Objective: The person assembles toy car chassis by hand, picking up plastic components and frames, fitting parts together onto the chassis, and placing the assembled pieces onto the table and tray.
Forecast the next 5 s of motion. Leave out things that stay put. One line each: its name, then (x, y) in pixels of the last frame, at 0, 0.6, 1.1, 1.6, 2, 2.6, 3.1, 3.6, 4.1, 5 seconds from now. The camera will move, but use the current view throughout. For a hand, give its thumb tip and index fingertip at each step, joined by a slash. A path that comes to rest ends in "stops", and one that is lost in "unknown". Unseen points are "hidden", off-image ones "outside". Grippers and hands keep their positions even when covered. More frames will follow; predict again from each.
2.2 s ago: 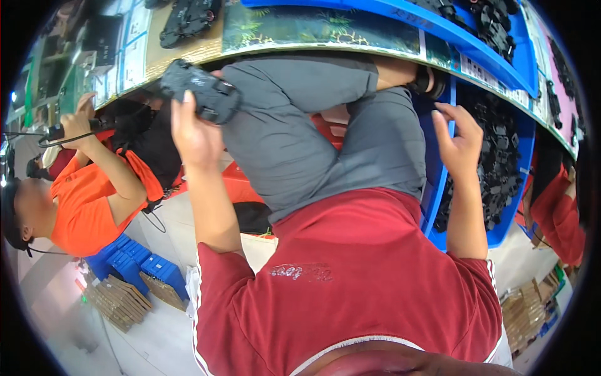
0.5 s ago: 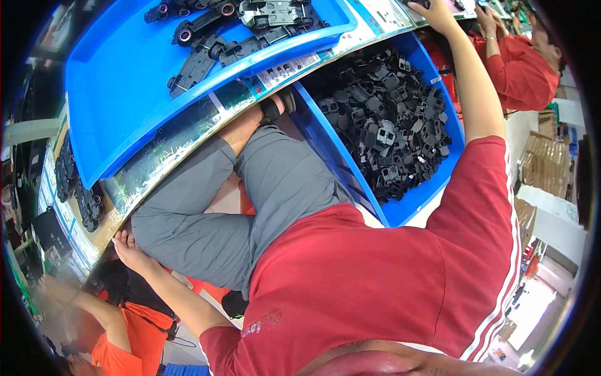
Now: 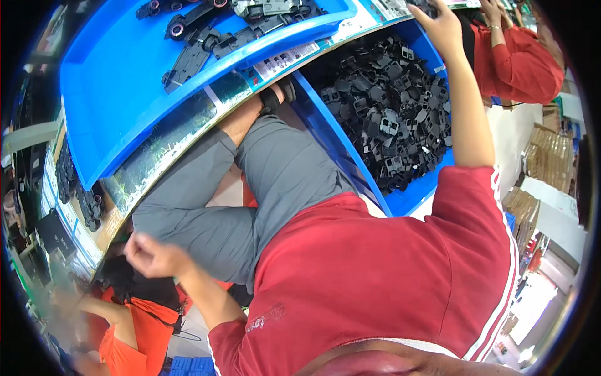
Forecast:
black toy car chassis: (423, 7) (231, 167) (205, 195) (208, 194) (204, 201) (127, 269) (85, 237) (84, 229) stops
black toy car chassis: hidden hidden hidden hidden hidden hidden hidden hidden (251, 5) outside
left hand: (141, 234)/(138, 231) (230, 168)/(245, 151) (204, 193)/(214, 176) (207, 196)/(214, 177) (209, 205)/(211, 186) (139, 254)/(123, 238) (87, 238)/(84, 234) (94, 242)/(90, 245) (161, 207)/(155, 203) (164, 205)/(159, 203)
right hand: (413, 9)/outside (275, 196)/(255, 161) (250, 215)/(220, 187) (244, 213)/(224, 193) (243, 216)/(230, 206) (266, 153)/(264, 149) (253, 155)/(254, 152) (255, 154)/(256, 151) (253, 17)/outside (362, 8)/outside

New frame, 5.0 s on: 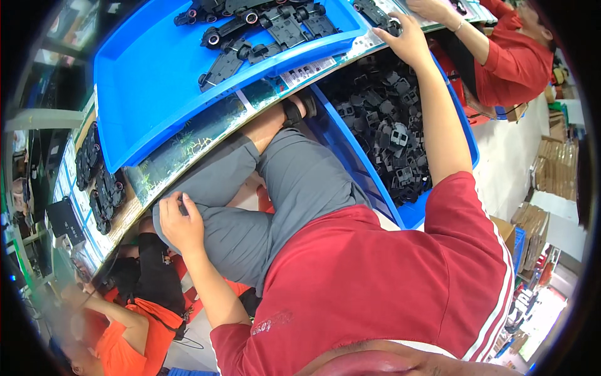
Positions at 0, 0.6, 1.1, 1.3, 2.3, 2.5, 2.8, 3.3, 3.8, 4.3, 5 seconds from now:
black toy car chassis: (377, 16) (377, 17) (415, 7) (415, 6) (409, 4) (409, 5) (410, 6) (407, 5) (333, 95) (230, 184) (104, 253)
left hand: (186, 197)/(181, 195) (183, 197)/(179, 196) (184, 195)/(179, 194) (185, 194)/(180, 192) (186, 194)/(181, 193) (186, 194)/(181, 193) (186, 193)/(181, 193) (186, 193)/(181, 192) (289, 163)/(294, 150) (231, 188)/(237, 174) (110, 252)/(104, 251)
right hand: (379, 30)/(392, 13) (381, 27)/(389, 15) (419, 11)/outside (426, 15)/(421, 1) (411, 4)/(418, 2) (411, 4)/(418, 2) (410, 6)/(417, 3) (411, 12)/(419, 6) (342, 126)/(354, 91) (276, 191)/(300, 174) (272, 176)/(278, 171)

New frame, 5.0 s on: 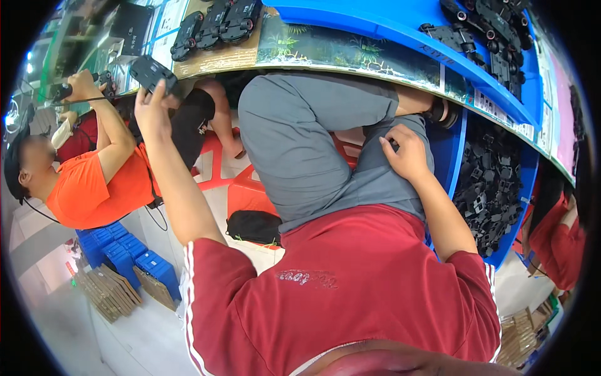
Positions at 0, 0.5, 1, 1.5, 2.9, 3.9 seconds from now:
black toy car chassis: (155, 78) (177, 7) outside stops
black toy car chassis: hidden hidden hidden hidden (537, 112) (532, 99)
left hand: (163, 81)/(155, 76) (170, 12)/(170, 16) (195, 13)/(187, 13) (287, 62)/(289, 60) (293, 66)/(293, 64) (301, 65)/(299, 62)
right hand: (385, 140)/(391, 141) (381, 137)/(386, 138) (384, 134)/(389, 136) (512, 71)/(517, 72) (531, 118)/(542, 126) (530, 109)/(541, 114)

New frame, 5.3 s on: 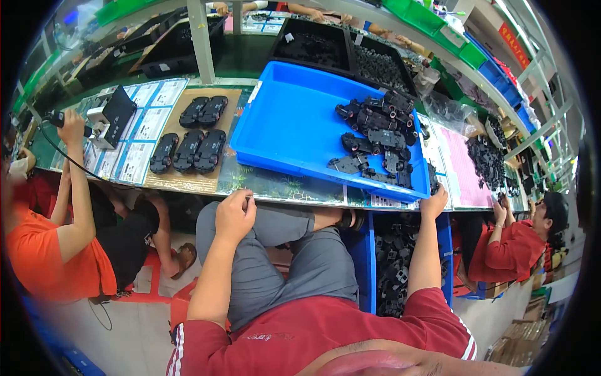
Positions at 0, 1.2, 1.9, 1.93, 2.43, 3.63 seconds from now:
black toy car chassis: (431, 178) (433, 182) (436, 183) (436, 182) (432, 181) (464, 191)
right hand: (431, 187)/(441, 183) (430, 189)/(441, 185) (432, 187)/(444, 182) (432, 188)/(443, 183) (428, 189)/(440, 184) (468, 199)/(472, 190)

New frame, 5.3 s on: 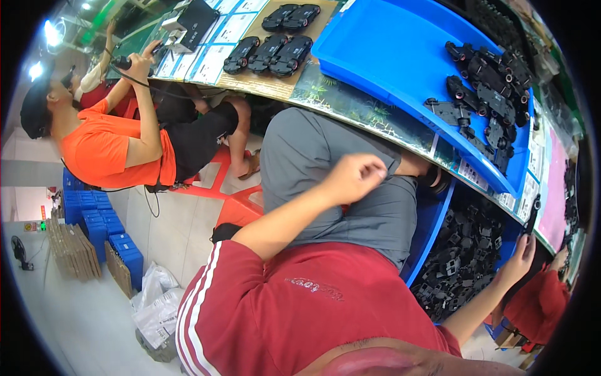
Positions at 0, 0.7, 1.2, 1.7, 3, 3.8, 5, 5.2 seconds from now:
black toy car chassis: (532, 216) (333, 152) (257, 106) (239, 69) (296, 9) stops
left hand: (384, 175)/(385, 173) (335, 155)/(336, 141) (270, 120)/(258, 98) (249, 86)/(242, 70) outside (121, 47)/(128, 38) (135, 159)/(137, 153) (159, 170)/(160, 163)
right hand: (527, 238)/(532, 233) (380, 201)/(393, 206) (373, 194)/(379, 191) (371, 190)/(376, 188) (372, 187)/(377, 190) (369, 182)/(374, 183) unknown

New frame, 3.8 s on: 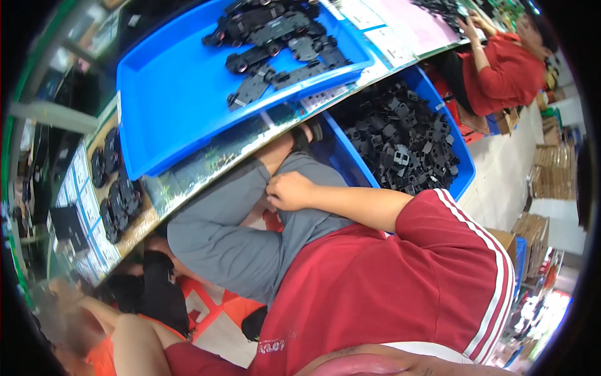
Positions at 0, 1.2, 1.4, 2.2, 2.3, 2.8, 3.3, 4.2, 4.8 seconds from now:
left hand: (56, 299)/(52, 290) (149, 361)/(144, 355) (167, 351)/(162, 346) (202, 315)/(197, 311) (205, 313)/(199, 309) (206, 255)/(199, 250) (241, 240)/(232, 236) (299, 169)/(298, 168) (300, 169)/(300, 165)
right hand: (272, 199)/(277, 195) (549, 261)/(560, 236) (549, 267)/(564, 246) unknown

